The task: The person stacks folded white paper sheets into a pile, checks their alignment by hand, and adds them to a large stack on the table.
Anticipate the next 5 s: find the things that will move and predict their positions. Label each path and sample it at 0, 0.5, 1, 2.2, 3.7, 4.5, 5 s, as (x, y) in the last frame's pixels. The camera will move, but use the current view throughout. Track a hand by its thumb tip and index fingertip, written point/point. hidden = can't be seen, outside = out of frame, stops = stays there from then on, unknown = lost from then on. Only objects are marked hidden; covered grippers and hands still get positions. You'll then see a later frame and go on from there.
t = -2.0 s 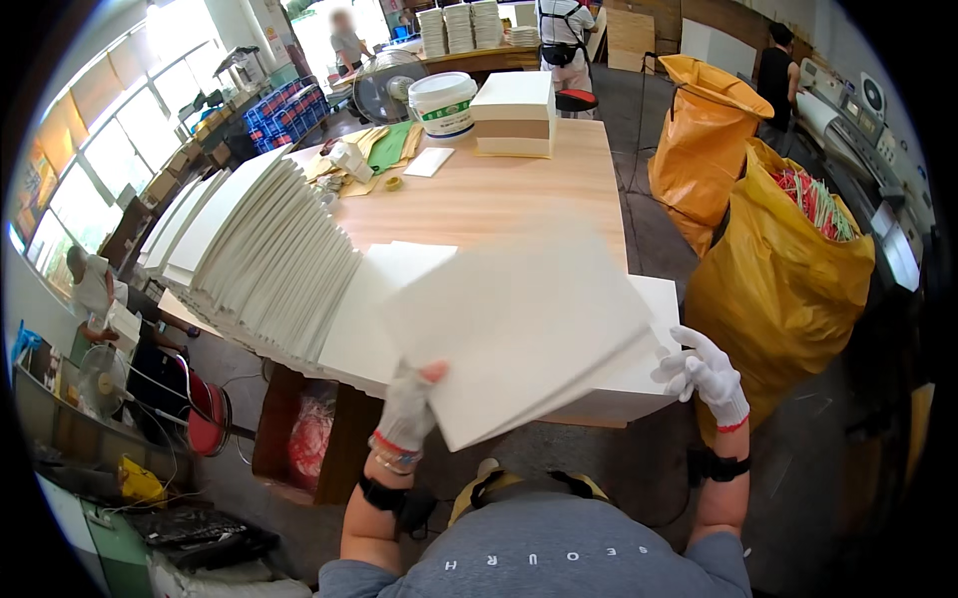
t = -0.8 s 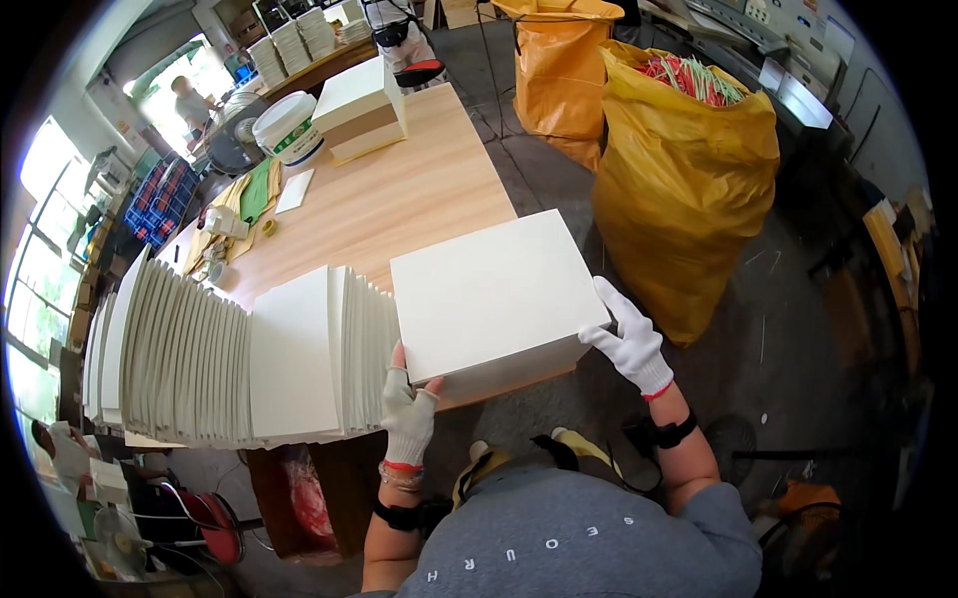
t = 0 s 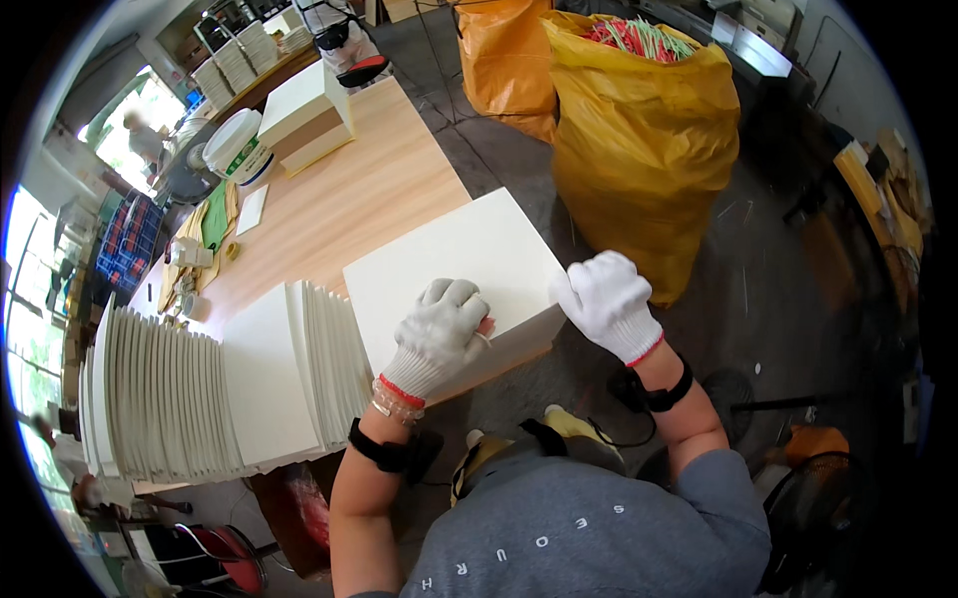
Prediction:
bundle of white paper sheets: (452, 280) (447, 276) (442, 274) (441, 273) stops
left hand: (478, 323)/(474, 317) (485, 329)/(461, 318) (489, 333)/(485, 291) (485, 327)/(488, 295) (492, 325)/(497, 286) stops
right hand: (553, 285)/(573, 290) (531, 252)/(523, 241) (530, 255)/(519, 237) (528, 248)/(523, 238) (528, 251)/(538, 261) (527, 256)/(542, 267) (534, 258)/(535, 259)

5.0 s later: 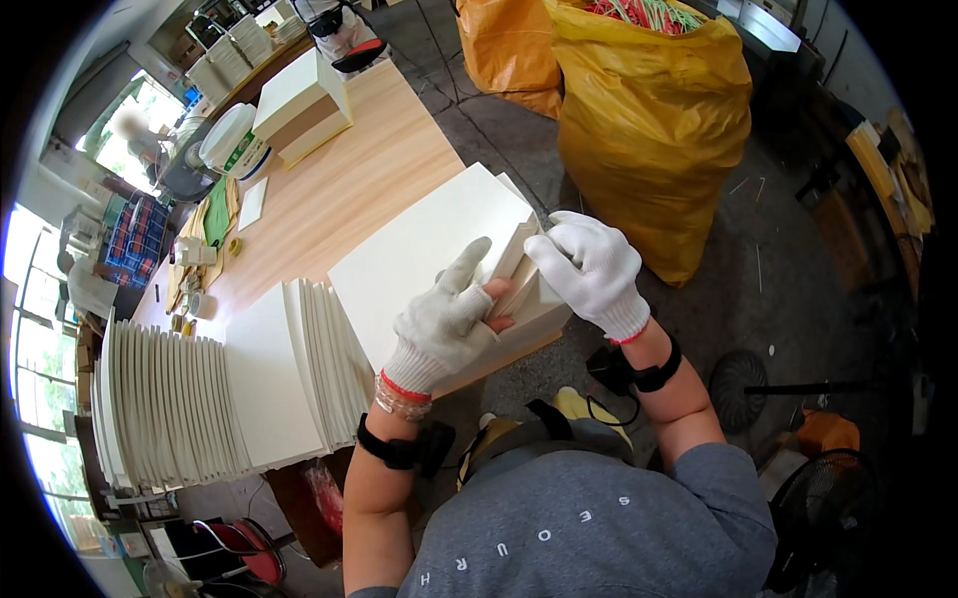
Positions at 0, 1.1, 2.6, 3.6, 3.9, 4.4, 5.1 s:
bundle of white paper sheets: (433, 265) (446, 274) (264, 374) stops
left hand: (499, 320)/(501, 287) (376, 341)/(349, 310) (480, 316)/(482, 310) (487, 329)/(485, 293) (473, 317)/(490, 287) stops
right hand: (537, 250)/(538, 251) (566, 246)/(542, 228) (530, 272)/(561, 274) (537, 248)/(526, 229) (537, 251)/(523, 233) (531, 247)/(525, 240) (536, 252)/(539, 255)

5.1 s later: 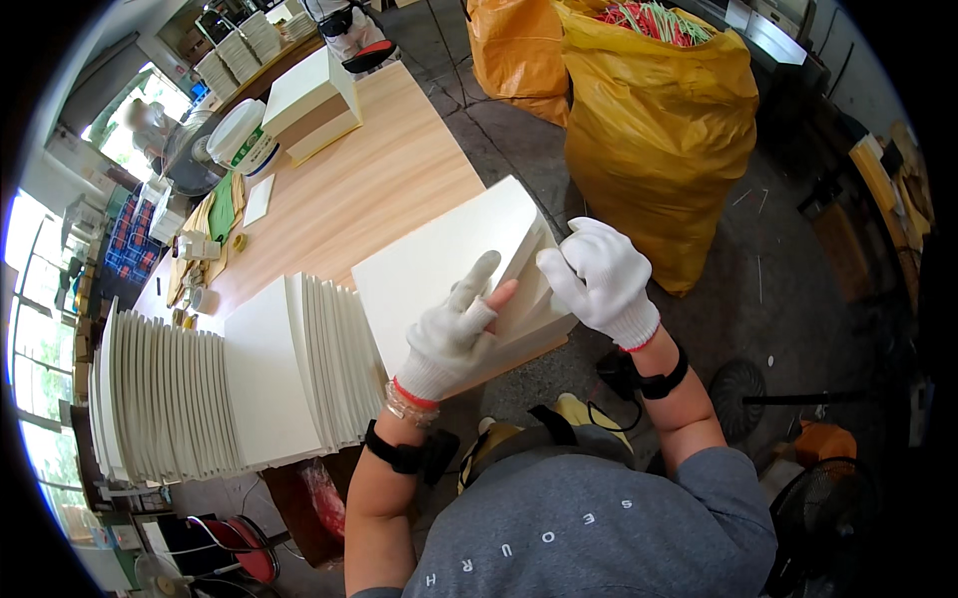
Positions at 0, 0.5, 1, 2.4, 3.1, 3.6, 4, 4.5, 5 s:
bundle of white paper sheets: (454, 268) (444, 265) (446, 266) (450, 268) (452, 266) (458, 272) (452, 261) (366, 366) (257, 374)
left hand: (489, 318)/(505, 295) (509, 325)/(496, 294) (508, 325)/(511, 289) (493, 315)/(521, 288) (511, 324)/(519, 291) (528, 325)/(506, 252) (438, 297)/(398, 261) (347, 413)/(326, 382) (275, 422)/(270, 410)
right hand: (550, 256)/(552, 260) (555, 257)/(549, 254) (544, 251)/(556, 262) (562, 275)/(589, 288) (558, 265)/(551, 255) (564, 215)/(540, 242) (565, 251)/(553, 237) (570, 239)/(560, 251) (570, 242)/(562, 254)

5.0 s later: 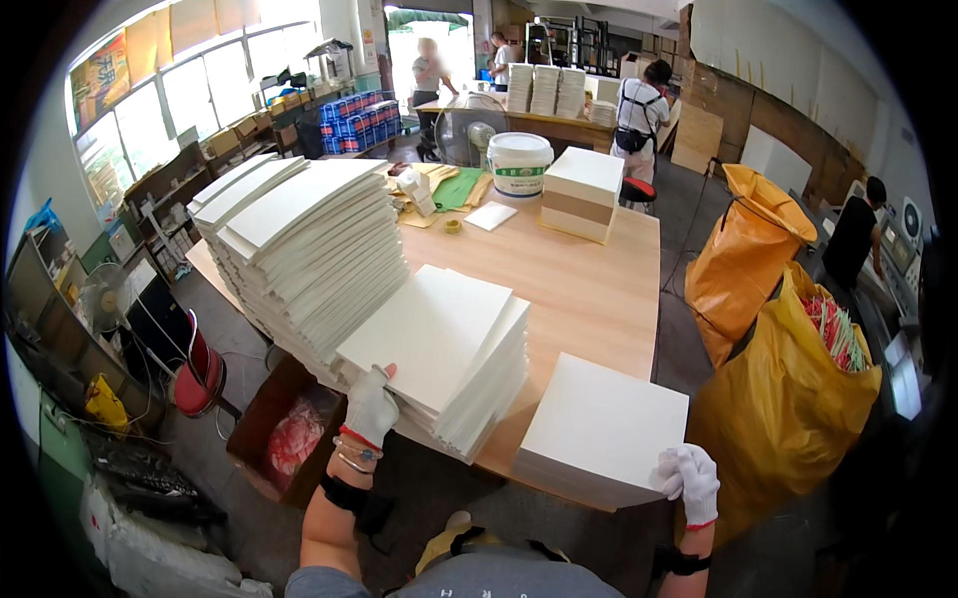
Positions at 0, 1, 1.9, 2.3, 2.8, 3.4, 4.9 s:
left hand: (382, 368)/(386, 356) (606, 465)/(611, 459) (604, 467)/(629, 396) (603, 470)/(623, 446) (606, 462)/(624, 450) (600, 456)/(625, 445) (612, 464)/(631, 443)
right hand: (684, 451)/(671, 454) (666, 479)/(670, 489) (674, 450)/(681, 438) (672, 449)/(681, 433) (676, 442)/(678, 438) (673, 446)/(675, 448) (675, 447)/(675, 466)

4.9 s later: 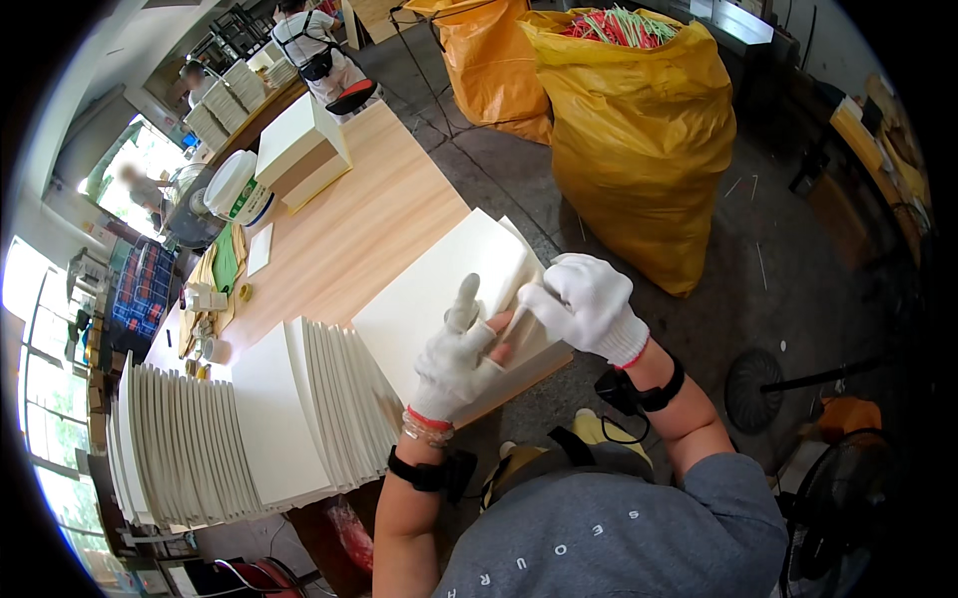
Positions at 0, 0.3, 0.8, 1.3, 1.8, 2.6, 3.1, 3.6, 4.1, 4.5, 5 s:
bundle of white paper sheets: (446, 303) (447, 304) (447, 304) (447, 305) (448, 306) (448, 305) (463, 301) (462, 290) (329, 377) (286, 392) (270, 414)
left hand: (505, 349)/(498, 317) (505, 352)/(507, 321) (498, 349)/(507, 318) (511, 352)/(511, 325) (497, 349)/(517, 324) (508, 352)/(514, 323) (516, 346)/(497, 294) (405, 354)/(355, 333) (325, 463)/(306, 440) (289, 448)/(286, 439) (473, 439)/(454, 411)
right hand: (532, 289)/(555, 302) (532, 284)/(549, 297) (531, 290)/(556, 303) (533, 284)/(561, 300) (565, 305)/(582, 309) (550, 294)/(546, 286) (541, 250)/(524, 268) (556, 277)/(541, 256) (553, 255)/(541, 271) (553, 258)/(542, 271) (575, 297)/(576, 282)

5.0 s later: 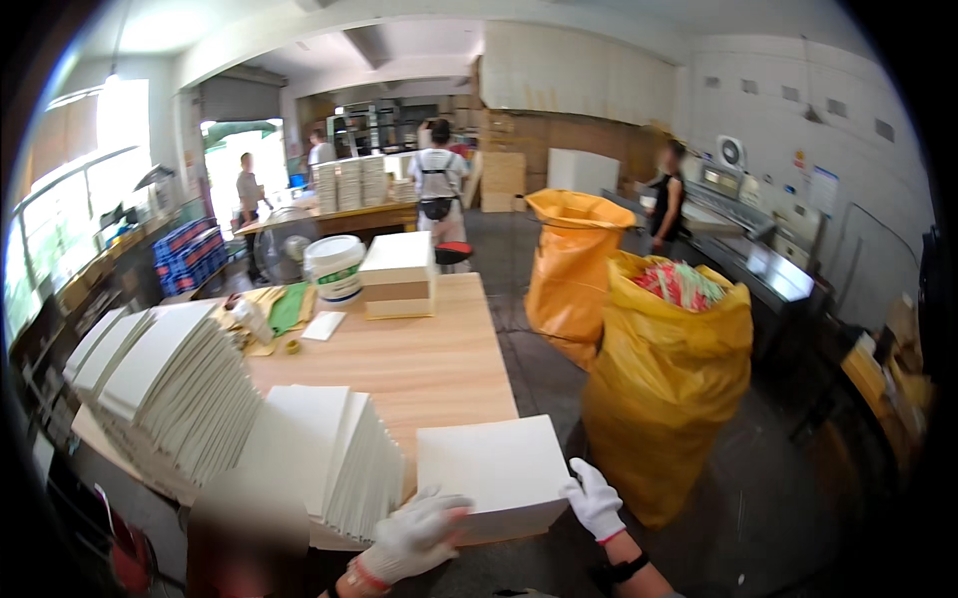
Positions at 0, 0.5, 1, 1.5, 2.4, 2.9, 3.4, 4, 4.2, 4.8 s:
bundle of white paper sheets: (491, 463) (487, 457) (483, 454) (482, 454) (483, 453) (483, 455) (473, 451) stops
left hand: (467, 538)/(465, 511) (502, 500)/(505, 490) (504, 506)/(511, 474) (507, 505)/(509, 480) (503, 494)/(515, 479) (508, 502)/(516, 479) (508, 495)/(511, 479) (502, 492)/(521, 477) (509, 501)/(520, 481) (509, 499)/(520, 483)
right hand: (570, 479)/(574, 471) (542, 471)/(562, 481) (547, 456)/(553, 460) (550, 462)/(551, 444) (547, 457)/(552, 462) (550, 459)/(555, 463) (554, 464)/(554, 460) (547, 459)/(558, 470) (549, 458)/(559, 474) (549, 458)/(563, 477)

